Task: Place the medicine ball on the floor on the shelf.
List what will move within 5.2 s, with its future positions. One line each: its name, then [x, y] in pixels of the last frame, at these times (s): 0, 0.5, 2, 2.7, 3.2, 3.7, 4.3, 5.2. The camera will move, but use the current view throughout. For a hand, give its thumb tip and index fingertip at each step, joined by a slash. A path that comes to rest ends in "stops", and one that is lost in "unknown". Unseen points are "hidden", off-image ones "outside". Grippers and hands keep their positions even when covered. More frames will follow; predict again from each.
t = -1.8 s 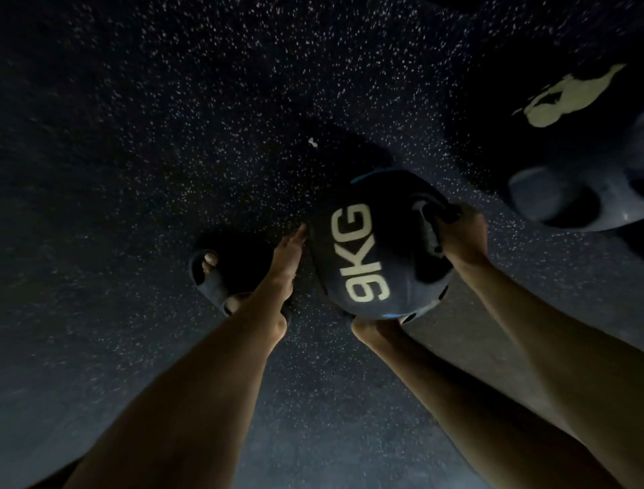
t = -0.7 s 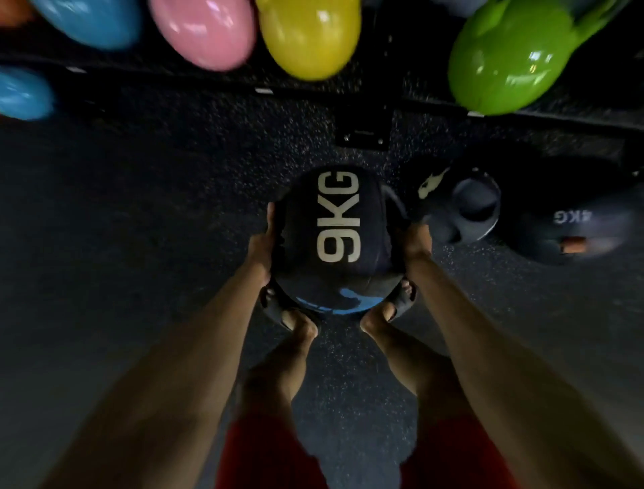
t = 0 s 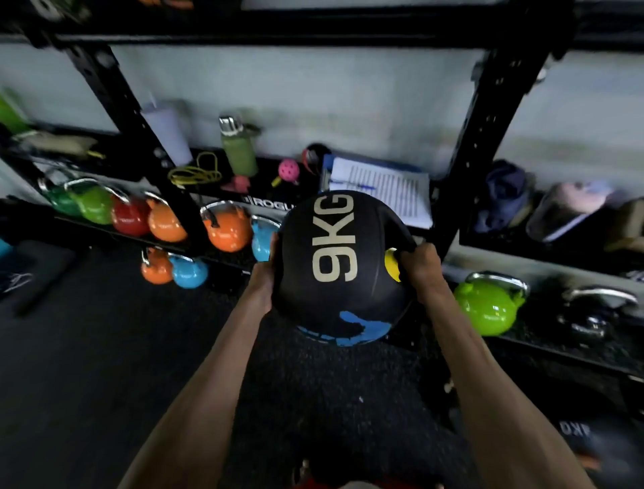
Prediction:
black 9KG medicine ball with blue handprint: [343, 268] [282, 135] outside outside stops
black 7KG medicine ball with cream handprint: [446, 400] [446, 400] [446, 400] [446, 400] [446, 400] [446, 400] [446, 400] [460, 404]
left hand: [279, 240]/[300, 255] [186, 111]/[215, 129] outside [303, 89]/[307, 96] [429, 288]/[421, 290] [544, 404]/[529, 404] [505, 441]/[497, 447] [448, 409]/[448, 411]
right hand: [399, 253]/[405, 261] [354, 102]/[358, 118] outside [386, 78]/[385, 78] [462, 319]/[460, 314] [595, 458]/[585, 455] [552, 464]/[542, 464] [508, 426]/[507, 427]

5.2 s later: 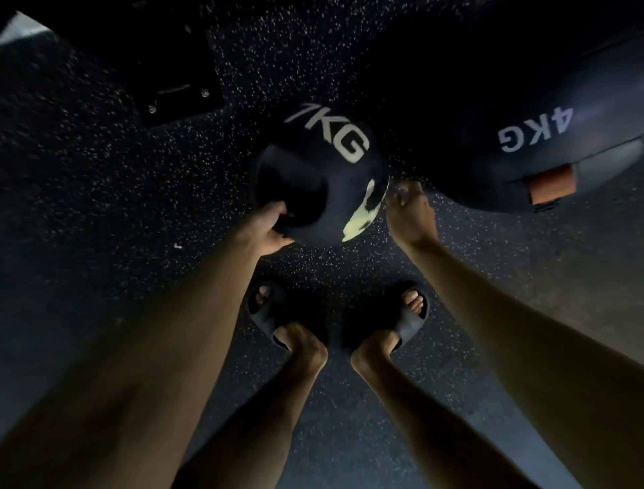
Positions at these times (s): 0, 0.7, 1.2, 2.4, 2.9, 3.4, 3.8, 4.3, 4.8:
black 7KG medicine ball with cream handprint: [320, 173] [317, 237] [302, 251] hidden hidden hidden hidden hidden hidden
left hand: [287, 210]/[293, 210] [268, 250]/[276, 247] [217, 246]/[230, 248] unknown
right hand: [393, 192]/[395, 188] [363, 220]/[367, 218] [378, 234]/[373, 247] unknown

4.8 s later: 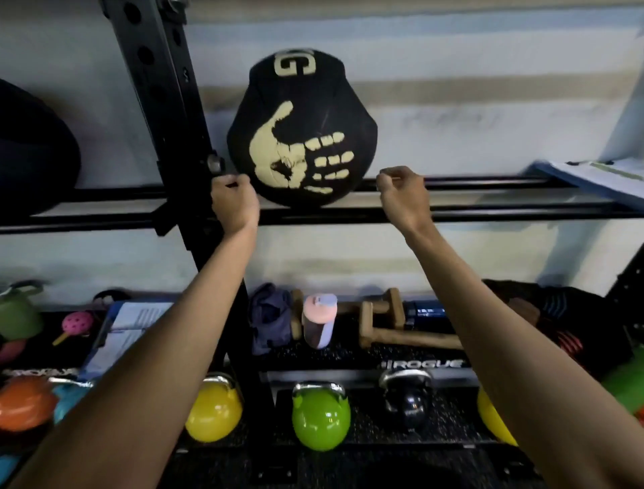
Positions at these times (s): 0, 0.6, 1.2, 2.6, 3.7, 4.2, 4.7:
left hand: [241, 179]/[242, 179] [394, 431]/[392, 427] outside outside outside unknown
right hand: [382, 175]/[381, 174] [439, 455]/[436, 451] outside outside outside unknown

